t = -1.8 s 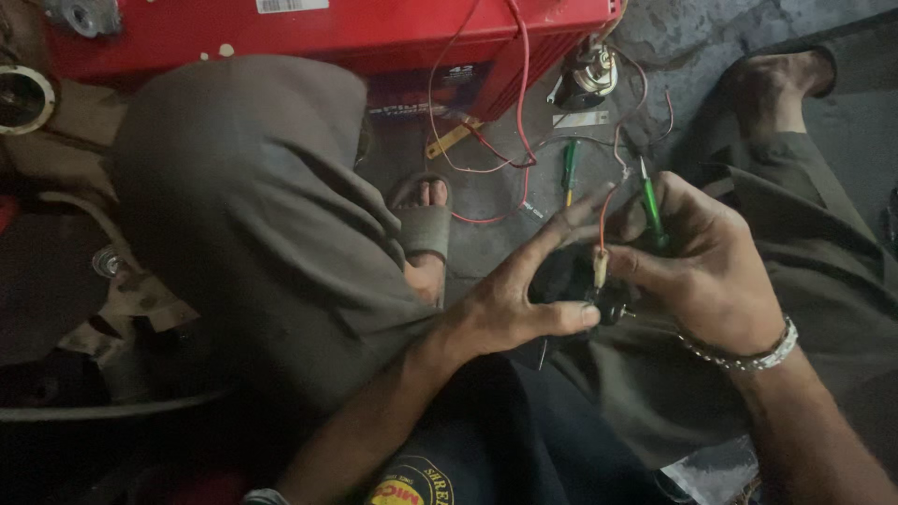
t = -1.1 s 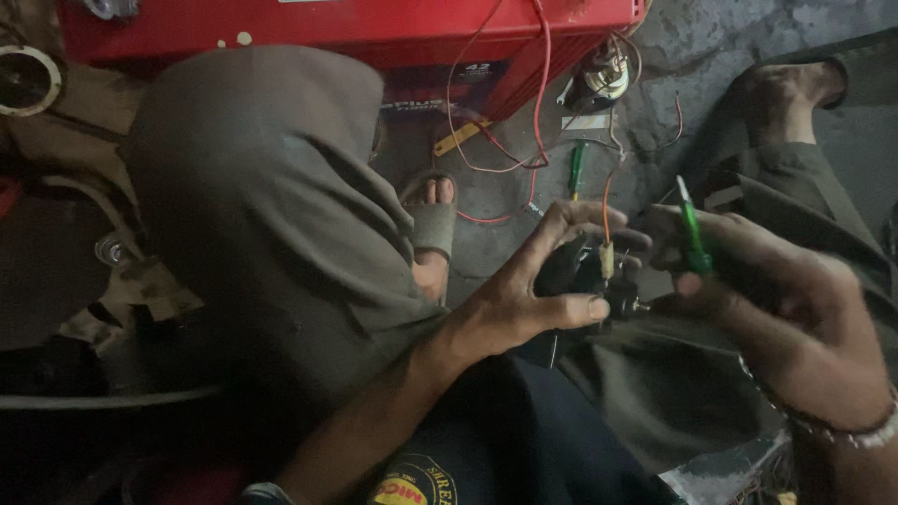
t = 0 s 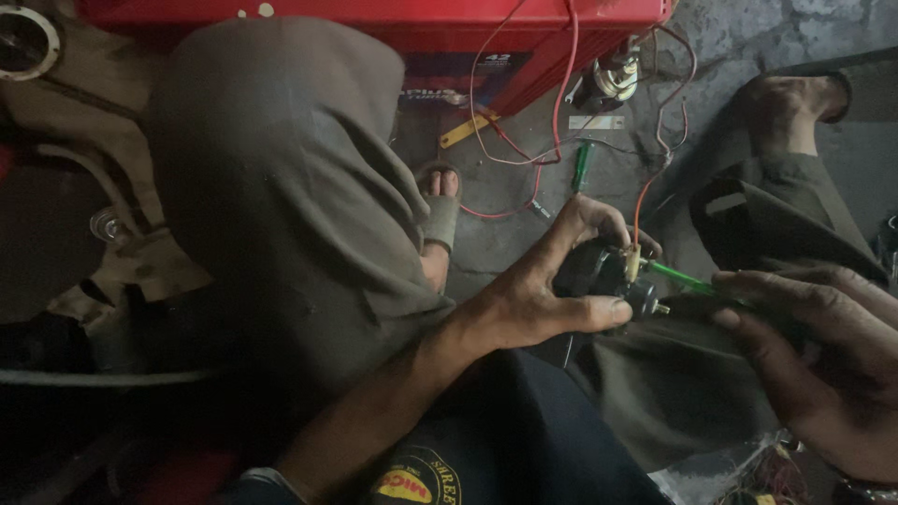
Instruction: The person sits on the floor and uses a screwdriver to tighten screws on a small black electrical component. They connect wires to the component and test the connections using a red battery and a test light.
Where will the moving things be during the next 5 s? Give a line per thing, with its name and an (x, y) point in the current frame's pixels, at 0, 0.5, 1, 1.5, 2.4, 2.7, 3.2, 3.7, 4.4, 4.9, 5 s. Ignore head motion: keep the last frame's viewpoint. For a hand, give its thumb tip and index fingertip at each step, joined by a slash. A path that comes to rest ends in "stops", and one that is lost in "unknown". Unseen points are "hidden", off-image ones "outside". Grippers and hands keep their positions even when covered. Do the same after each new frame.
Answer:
green tester screwdriver: (716, 292) (712, 288) (713, 284) (712, 282) (727, 270) (743, 263) (733, 256) (730, 254) (720, 254) stops
orange wire with connector: (638, 206) (637, 207) (637, 204) (637, 202) (634, 198) (640, 194) (622, 183) (620, 187) (615, 185) (612, 188) (607, 184)
left hand: (617, 315)/(619, 245) (616, 313)/(616, 246) (618, 312)/(618, 242) (617, 310)/(616, 242) (618, 308)/(615, 240) (625, 312)/(621, 236) (612, 294)/(613, 226) (613, 296)/(615, 225) (610, 295)/(605, 236) stops
right hand: (732, 326)/(730, 285) (736, 325)/(722, 281) (761, 336)/(743, 297) (776, 316)/(738, 287) (756, 300)/(758, 284) (810, 291)/(791, 245) (779, 279)/(834, 228) (769, 257)/(837, 215) (764, 250)/(837, 215) (750, 228)/(810, 206) (747, 243)/(813, 208)

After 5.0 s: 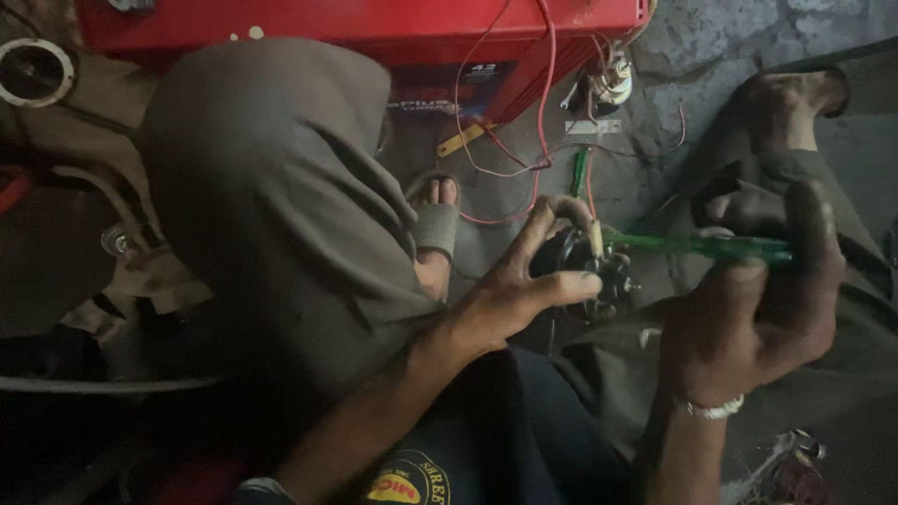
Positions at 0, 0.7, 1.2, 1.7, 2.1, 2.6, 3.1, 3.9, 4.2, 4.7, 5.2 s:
round black horn: (581, 269) (611, 401) (723, 401) (651, 287) (632, 263) (616, 270) (614, 275) (611, 255) (603, 242) (614, 234) (601, 233)
green tester screwdriver: (699, 247) (686, 354) (750, 369) (668, 291) (647, 274) (626, 287) (611, 288) (746, 132) outside outside outside
orange wire with connector: (589, 182) (574, 300) (798, 322) (691, 229) (669, 212) (648, 221) (644, 220) (576, 156) (549, 139) (556, 128) (525, 110)
left hand: (593, 287)/(591, 233) (591, 426)/(612, 399) (764, 468)/(748, 348) (684, 321)/(668, 255) (664, 287)/(650, 238) (649, 293)/(633, 245) (637, 301)/(630, 254) (600, 237)/(624, 200) (584, 222)/(607, 170) (590, 224)/(614, 171) (564, 208)/(612, 123)
right hand: (728, 239)/(796, 200) (694, 359)/(784, 291) (833, 438)/(792, 352) (719, 321)/(704, 273) (672, 304)/(679, 296) (655, 301)/(648, 317) (648, 326)/(655, 318) (720, 165)/(732, 139) outside outside outside

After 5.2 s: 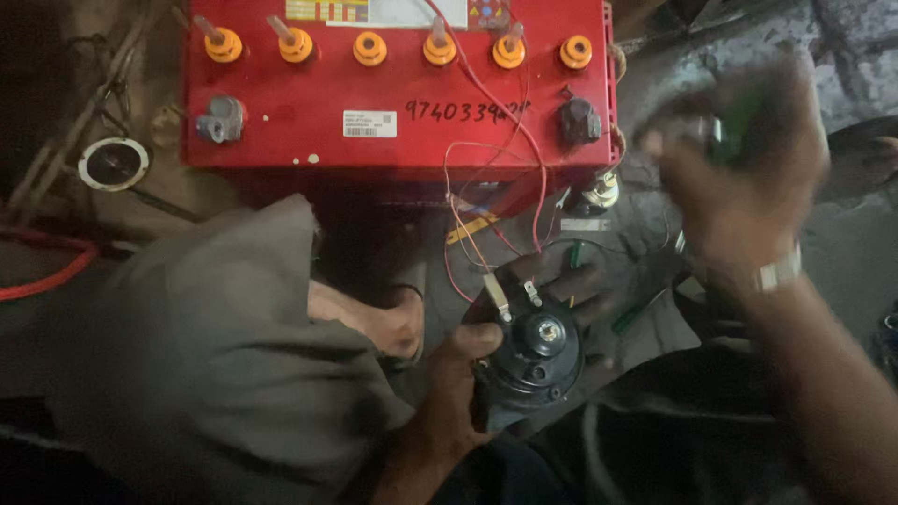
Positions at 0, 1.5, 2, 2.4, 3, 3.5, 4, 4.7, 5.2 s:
round black horn: (532, 351) (551, 391) (560, 390) (573, 396) (570, 398) (575, 394) (556, 384) (546, 368) (535, 361)
green tester screwdriver: (718, 135) (641, 381) (664, 383) (638, 420) (633, 416) (662, 424) (674, 402) (668, 361) (662, 351)
orange wire with connector: (470, 244) (516, 290) (512, 348) (525, 385) (525, 385) (533, 385) (489, 313) (499, 282) (490, 270)
left hand: (494, 334)/(548, 250) (537, 410)/(582, 280) (549, 431)/(570, 284) (561, 447)/(569, 286) (572, 442)/(567, 280) (559, 439)/(573, 284) (558, 408)/(544, 259) (548, 374)/(544, 264) (528, 362)/(541, 260)
right hand: (642, 140)/(705, 114) (610, 380)/(643, 314) (684, 434)/(673, 390) (670, 464)/(678, 426) (664, 465)/(667, 425) (680, 461)/(686, 443) (710, 426)/(728, 378) (696, 365)/(726, 340) (685, 364)/(722, 324)

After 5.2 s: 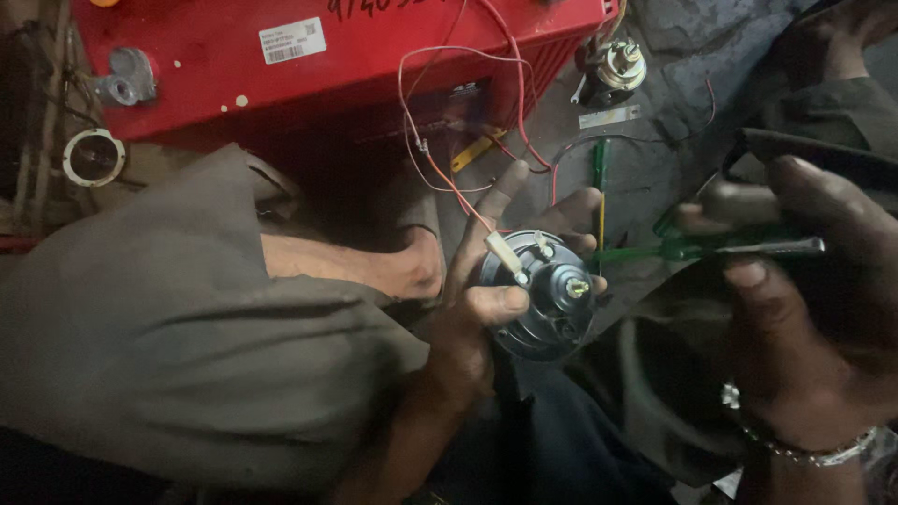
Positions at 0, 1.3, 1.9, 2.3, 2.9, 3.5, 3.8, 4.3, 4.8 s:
round black horn: (537, 295) (594, 343) (604, 339) (604, 340) (609, 344) (610, 350) (600, 355) (602, 350) (579, 324)
green tester screwdriver: (702, 247) (669, 319) (639, 307) (640, 305) (634, 303) (633, 308) (627, 319) (627, 313) (689, 243)
orange wire with connector: (459, 196) (593, 350) (635, 360) (639, 356) (643, 353) (647, 365) (626, 366) (638, 353) (492, 258)
left hand: (522, 301)/(527, 167) (594, 386)/(555, 191) (604, 385)/(581, 195) (601, 385)/(580, 191) (609, 388)/(582, 202) (608, 398)/(589, 211) (602, 400)/(588, 212) (598, 397)/(588, 207) (576, 369)/(512, 164)
right hand: (735, 258)/(787, 191) (696, 366)/(686, 298) (715, 351)/(685, 291) (673, 358)/(663, 290) (683, 353)/(677, 284) (697, 352)/(681, 308) (667, 345)/(673, 340) (687, 357)/(675, 302) (715, 282)/(729, 260)

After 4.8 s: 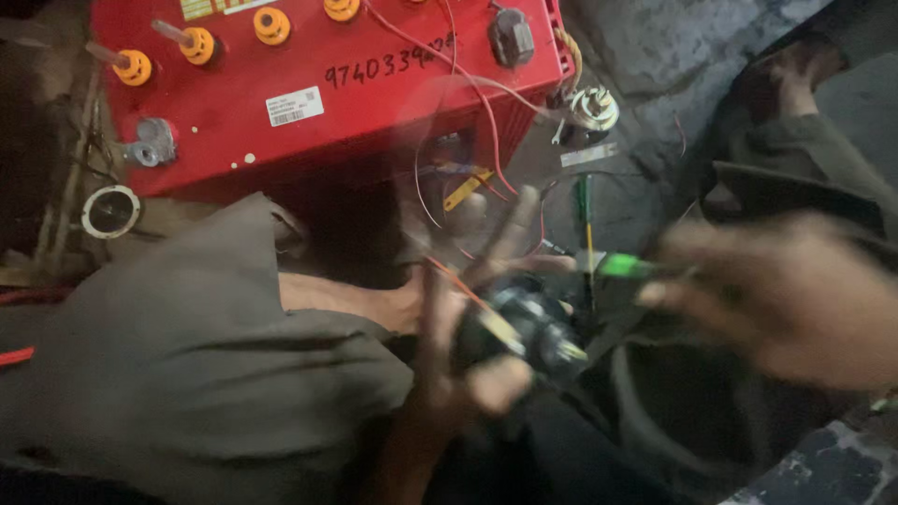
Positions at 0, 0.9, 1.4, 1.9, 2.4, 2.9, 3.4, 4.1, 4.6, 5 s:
round black horn: (523, 332) (470, 298) (457, 277) (445, 274) (437, 254) (433, 256) (432, 263) (439, 267) stops
green tester screwdriver: (631, 267) outside outside outside (477, 297) (458, 308) (442, 365) (568, 272) (661, 211) (645, 216)
orange wire with connector: (452, 279) (380, 217) (375, 209) (366, 212) (355, 208) (353, 214) (354, 219) (359, 212) (352, 204) (353, 205)
left hand: (520, 369)/(469, 203) (395, 258)/(435, 221) (399, 237)/(435, 204) (393, 233)/(428, 216) (400, 225)/(420, 207) (396, 230)/(417, 212) (399, 248)/(432, 225) (402, 239)/(437, 220) (401, 231)/(427, 209) (400, 228)/(432, 207)
right hand: (653, 299)/(666, 281) outside outside (501, 62)/(510, 17) (472, 297)/(484, 260) (453, 297)/(458, 275) (441, 321)/(456, 324) (567, 326)/(564, 257) (689, 261)/(666, 227) (667, 256)/(654, 221)

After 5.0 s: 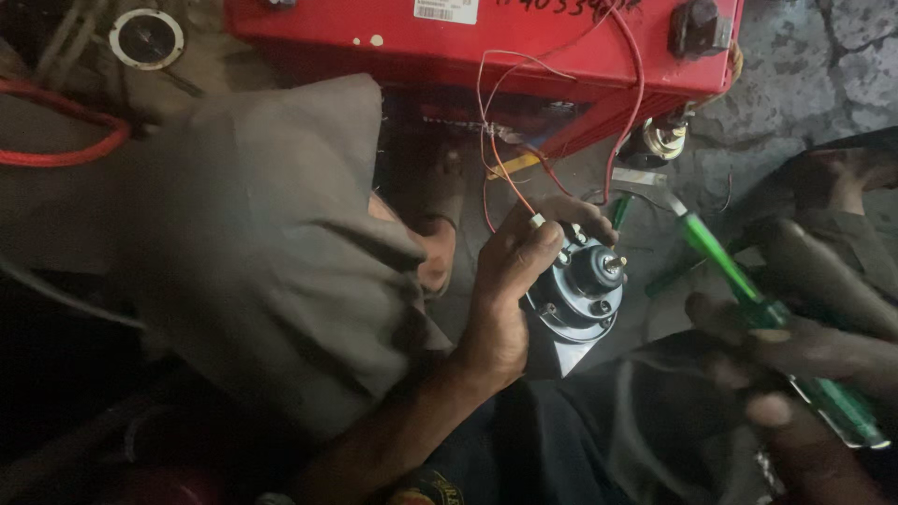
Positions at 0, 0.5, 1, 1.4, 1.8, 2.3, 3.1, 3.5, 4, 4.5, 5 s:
round black horn: (579, 285) (581, 282) (583, 284) (584, 288) (582, 286) (585, 289) stops
green tester screwdriver: (769, 320) (750, 296) (728, 302) (719, 283) (698, 276) (700, 271) (694, 284) (696, 291) (688, 292) (691, 295) (696, 290)
orange wire with connector: (507, 175) (508, 170) (513, 174) (515, 175) (516, 175) (521, 176) (524, 182) (528, 180) (528, 185) (546, 190) (541, 185)
left hand: (554, 227)/(590, 219) (554, 222)/(587, 209) (560, 226)/(592, 221) (561, 225)/(596, 225) (562, 221)/(599, 234) (570, 224)/(604, 231) (568, 224)/(602, 233) (568, 226)/(603, 230) (575, 227)/(607, 230) (583, 233)/(615, 237) (579, 227)/(611, 230)
right hand: (788, 372)/(765, 325) (819, 325)/(773, 291) (762, 312)/(777, 279) (738, 281)/(789, 249) (731, 281)/(789, 228) (719, 276)/(780, 212) (708, 300)/(773, 220) (720, 309)/(772, 235) (696, 306)/(770, 227) (692, 267)/(774, 226) (705, 304)/(767, 227)

